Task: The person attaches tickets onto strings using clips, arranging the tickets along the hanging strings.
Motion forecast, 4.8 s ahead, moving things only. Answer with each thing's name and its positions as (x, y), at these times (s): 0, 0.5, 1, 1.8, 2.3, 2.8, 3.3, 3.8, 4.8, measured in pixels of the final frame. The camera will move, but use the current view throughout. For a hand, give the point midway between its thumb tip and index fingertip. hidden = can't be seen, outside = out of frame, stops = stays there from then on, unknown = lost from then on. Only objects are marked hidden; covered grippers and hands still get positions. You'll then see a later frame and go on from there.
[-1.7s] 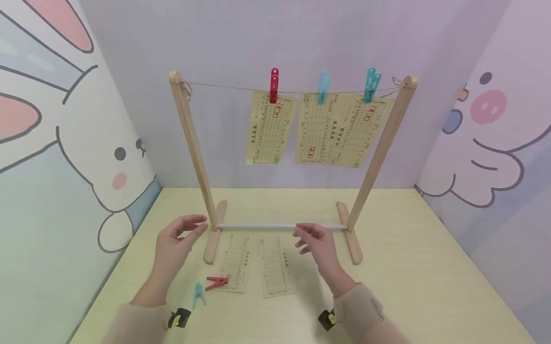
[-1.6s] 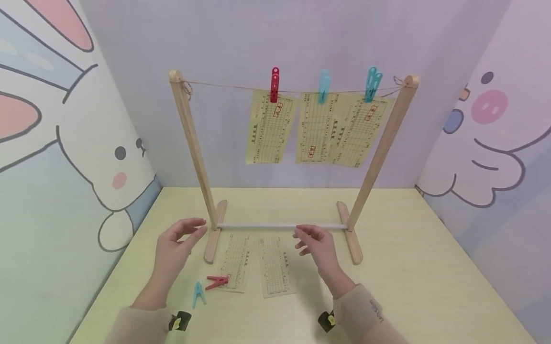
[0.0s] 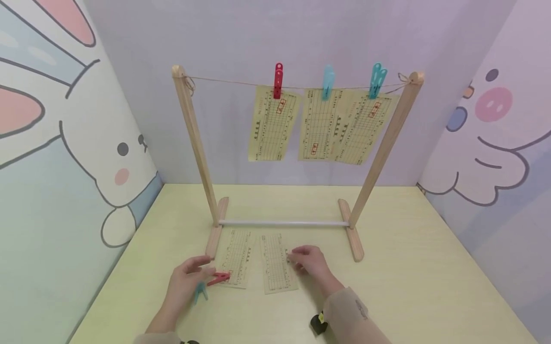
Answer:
red clothespin: (220, 278) (220, 276) (220, 275) (220, 276) (220, 272) (214, 262) (211, 248) (210, 238) (208, 216)
yellow paper ticket: (278, 264) (278, 264) (278, 263) (277, 262) (279, 263) (284, 254) (285, 252) (283, 246) (272, 224)
left hand: (209, 266) (212, 273) (213, 276) (214, 279) (214, 277) (209, 263) (206, 245) (208, 233) (204, 206)
right hand: (290, 258) (288, 263) (289, 262) (289, 263) (289, 264) (294, 256) (296, 248) (295, 246) (288, 226)

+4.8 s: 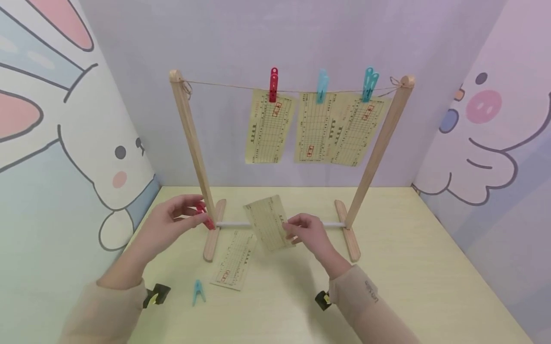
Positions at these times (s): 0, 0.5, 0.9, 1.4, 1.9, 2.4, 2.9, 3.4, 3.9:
red clothespin: (206, 217) (203, 195) (201, 171) (195, 140) (197, 107) (208, 92) (216, 81) (221, 80) hidden
yellow paper ticket: (269, 225) (264, 206) (259, 189) (252, 167) (245, 149) (240, 139) (234, 133) (235, 132) hidden
left hand: (202, 208) (199, 184) (197, 158) (192, 128) (190, 91) (201, 72) (207, 61) (213, 60) unknown
right hand: (285, 227) (280, 211) (276, 194) (271, 172) (265, 155) (256, 145) (252, 140) (251, 139) unknown

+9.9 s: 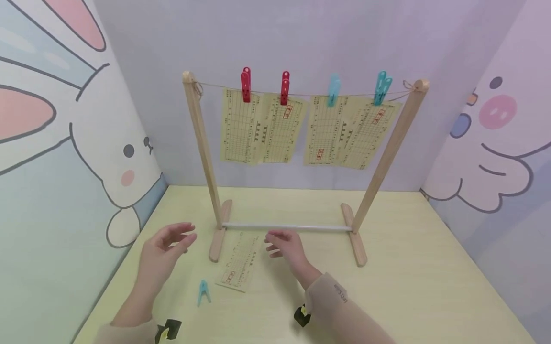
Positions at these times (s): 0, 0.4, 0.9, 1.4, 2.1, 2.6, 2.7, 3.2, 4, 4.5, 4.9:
left hand: (189, 232) (193, 247) (198, 266) (202, 277) (206, 286) (205, 287) (205, 287) (204, 289) (201, 296) (195, 291) (197, 283)
right hand: (268, 237) (261, 248) (258, 255) (255, 253) (257, 253) (257, 254) (256, 255) (256, 262) stops

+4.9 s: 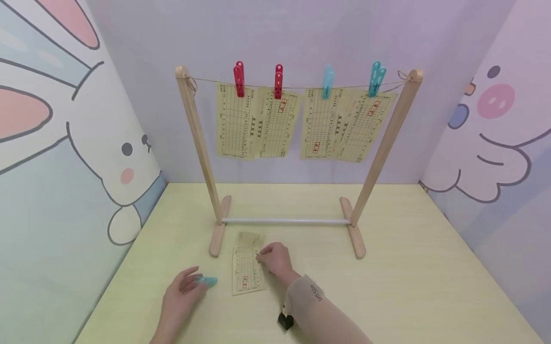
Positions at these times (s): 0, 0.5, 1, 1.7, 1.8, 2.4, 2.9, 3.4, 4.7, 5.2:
light blue clothespin: (206, 281) (200, 267) (194, 248) (192, 226) (190, 223) (181, 193) (178, 164) (175, 126) (188, 77) (184, 63)
yellow paper ticket with red stamp: (248, 263) (248, 266) (248, 252) (246, 242) (245, 239) (243, 220) (237, 208) (232, 191) (224, 132) (219, 122)
left hand: (198, 278) (190, 264) (185, 242) (182, 216) (181, 212) (175, 185) (168, 153) (164, 114) (176, 56) (163, 44)
right hand: (257, 260) (256, 258) (257, 247) (257, 236) (257, 234) (256, 217) (251, 202) (248, 183) (240, 127) (234, 119)

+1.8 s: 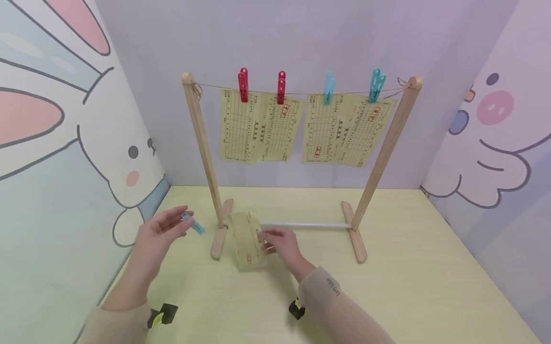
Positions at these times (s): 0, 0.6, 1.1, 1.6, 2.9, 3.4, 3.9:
light blue clothespin: (194, 224) (185, 194) (184, 166) (182, 129) (195, 82) (191, 70) (199, 71)
yellow paper ticket with red stamp: (247, 241) (246, 222) (240, 210) (235, 193) (228, 136) (224, 126) (225, 125)
left hand: (185, 214) (180, 186) (174, 155) (171, 117) (184, 63) (172, 51) (182, 55)
right hand: (258, 236) (258, 220) (254, 204) (251, 186) (243, 131) (238, 123) (238, 123)

